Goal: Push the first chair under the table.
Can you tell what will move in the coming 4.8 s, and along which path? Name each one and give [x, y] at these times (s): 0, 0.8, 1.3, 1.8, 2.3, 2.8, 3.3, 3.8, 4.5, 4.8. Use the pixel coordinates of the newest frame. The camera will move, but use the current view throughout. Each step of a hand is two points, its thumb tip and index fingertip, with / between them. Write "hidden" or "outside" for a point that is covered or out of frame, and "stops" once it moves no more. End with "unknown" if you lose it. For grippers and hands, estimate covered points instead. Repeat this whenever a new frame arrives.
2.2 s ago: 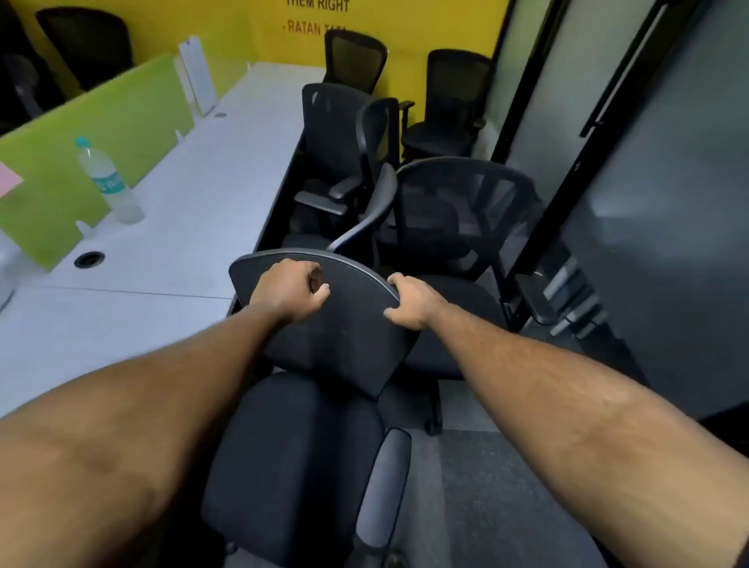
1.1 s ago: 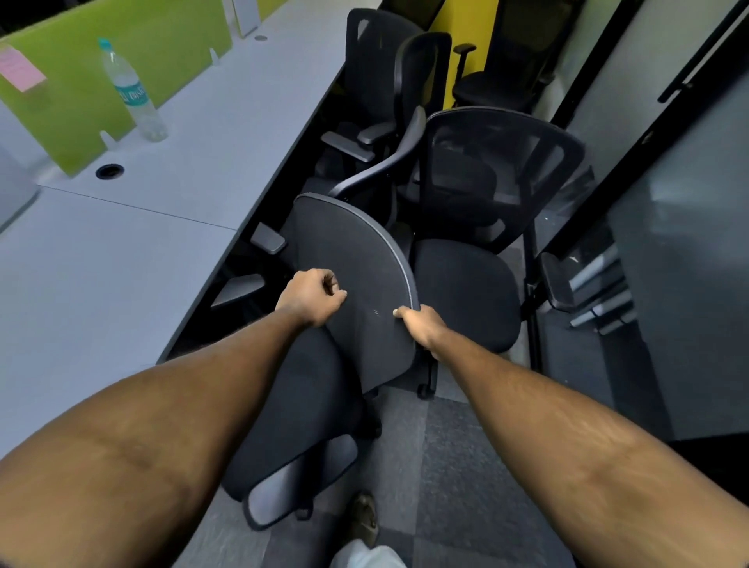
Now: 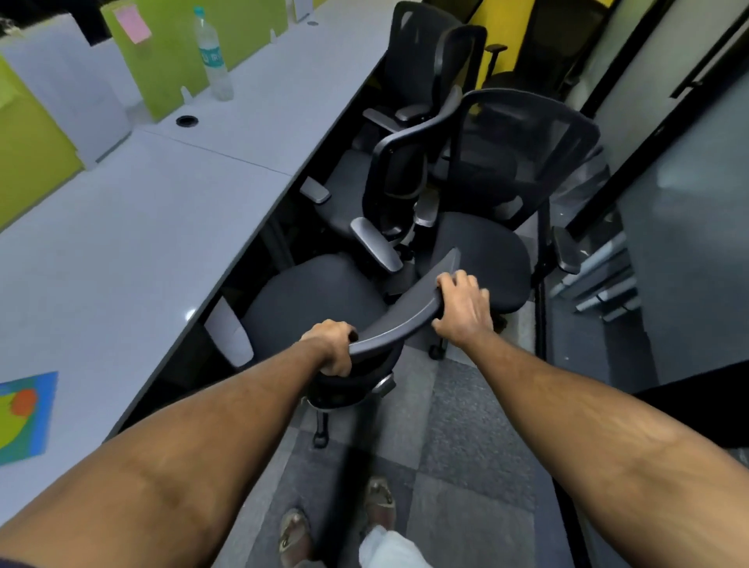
black office chair: [345, 316] [348, 381] [366, 507] outside outside outside outside outside hidden hidden
left hand: [343, 368]/[355, 346] [318, 429]/[320, 414] outside/[340, 566] outside outside outside outside outside unknown
right hand: [437, 322]/[440, 289] [417, 377]/[406, 369] [447, 502]/[439, 480] outside outside outside outside outside unknown

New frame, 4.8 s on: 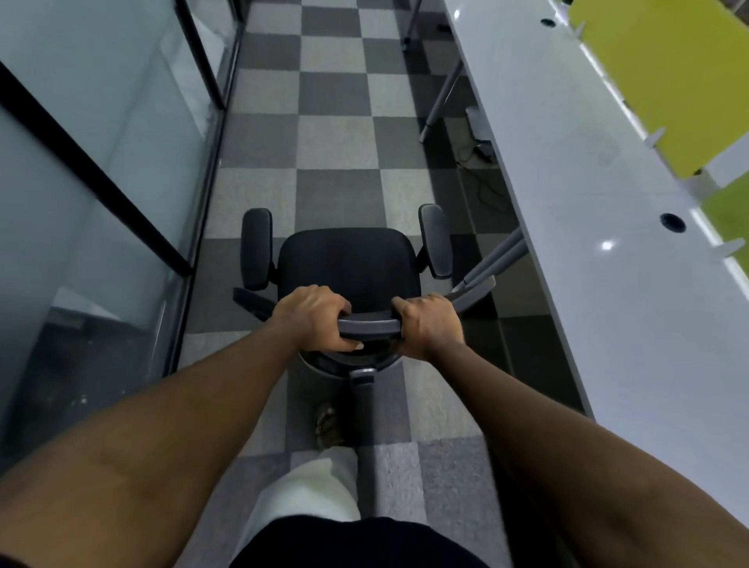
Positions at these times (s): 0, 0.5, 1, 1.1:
black office chair: [351, 296] [325, 186] [329, 90] [329, 75]
left hand: [363, 345]/[345, 325] [334, 213]/[319, 207] [334, 109]/[319, 109] [336, 91]/[321, 91]
right hand: [389, 334]/[399, 321] [358, 212]/[368, 203] [355, 115]/[361, 105] [355, 95]/[361, 87]

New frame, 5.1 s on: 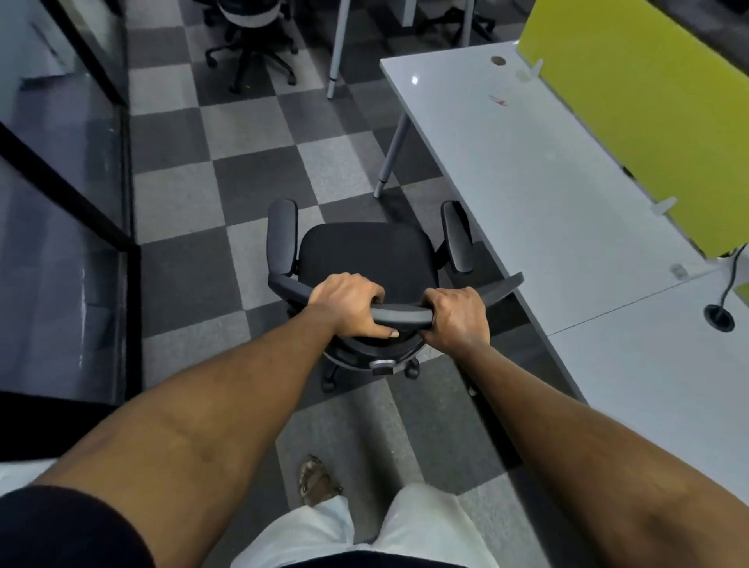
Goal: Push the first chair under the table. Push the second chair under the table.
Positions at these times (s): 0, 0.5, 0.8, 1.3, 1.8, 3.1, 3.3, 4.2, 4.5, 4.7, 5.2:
black office chair: [372, 290] [385, 220] [395, 183] [386, 148] [369, 136] [390, 142] [387, 139] hidden hidden hidden hidden
left hand: [399, 331]/[375, 306] [386, 248]/[370, 228] [385, 202]/[378, 185] [362, 150]/[365, 137] [346, 137]/[361, 132] [380, 142]/[388, 129] [390, 163]/[418, 153] [496, 516]/[586, 547] outside outside outside
right hand: [421, 324]/[429, 311] [412, 260]/[424, 253] [408, 223]/[423, 213] [385, 187]/[394, 169] [369, 178]/[376, 162] [387, 160]/[409, 150] [385, 182]/[423, 170] [471, 556]/outside outside outside outside

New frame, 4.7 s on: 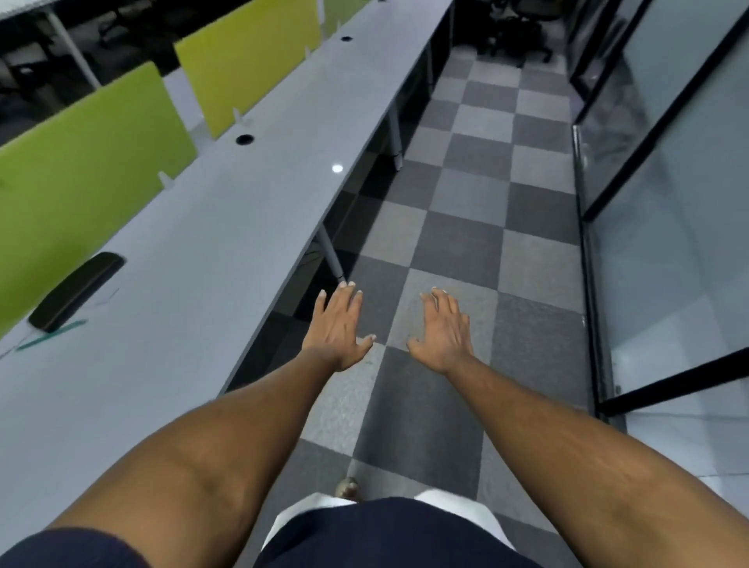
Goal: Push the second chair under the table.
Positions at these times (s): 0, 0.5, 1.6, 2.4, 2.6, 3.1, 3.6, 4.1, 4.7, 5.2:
left hand: [375, 330]/[355, 285] [448, 219]/[439, 187] [524, 67]/[520, 50] [553, 22]/[544, 10] [550, 15]/[542, 4] outside outside outside outside outside
right hand: [409, 340]/[424, 294] [471, 238]/[488, 207] [531, 83]/[546, 66] [560, 30]/[570, 16] [555, 22]/[564, 9] outside outside outside outside outside

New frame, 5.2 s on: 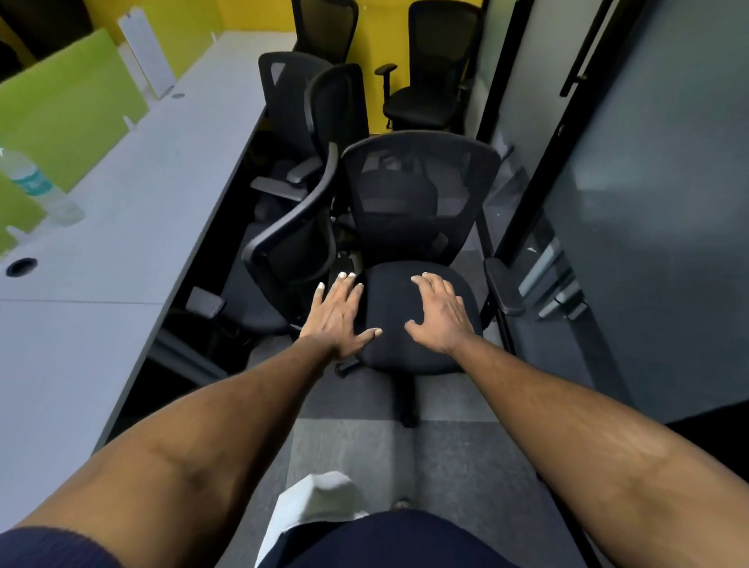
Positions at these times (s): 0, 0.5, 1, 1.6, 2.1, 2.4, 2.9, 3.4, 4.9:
black mesh-back office chair: [419, 263] [419, 263] [416, 274] [420, 276] [413, 271] [412, 269] [414, 271] [419, 275] [435, 315]
left hand: [381, 325]/[355, 279] [377, 198]/[364, 169] [383, 162]/[364, 132] [368, 140]/[363, 144] [361, 149]/[355, 151] [359, 152]/[353, 152] [350, 163]/[346, 169] [349, 191]/[345, 197] [398, 330]/[397, 282]
right hand: [409, 324]/[417, 278] [399, 212]/[407, 183] [396, 183]/[408, 160] [398, 198]/[409, 177] [413, 218]/[418, 196] [425, 237]/[429, 215] [399, 231]/[406, 209] [397, 249]/[401, 223] [467, 344]/[456, 326]

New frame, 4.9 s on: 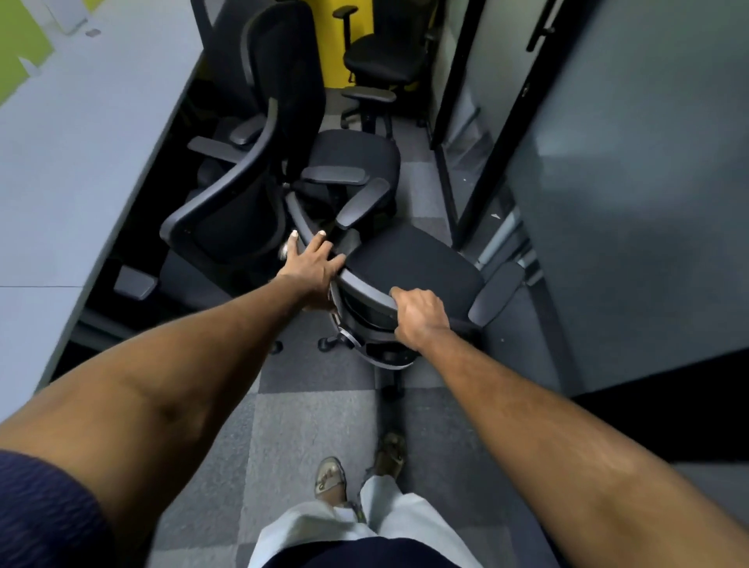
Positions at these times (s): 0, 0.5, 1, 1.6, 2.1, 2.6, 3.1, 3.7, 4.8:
black mesh-back office chair: [392, 287] [416, 330] [475, 411] outside outside outside outside outside outside
left hand: [340, 311]/[341, 259] [392, 345]/[378, 320] [472, 458]/[422, 415] outside outside outside outside outside outside
right hand: [412, 324]/[401, 305] [468, 371]/[461, 350] [540, 456]/[534, 439] outside outside outside outside outside outside

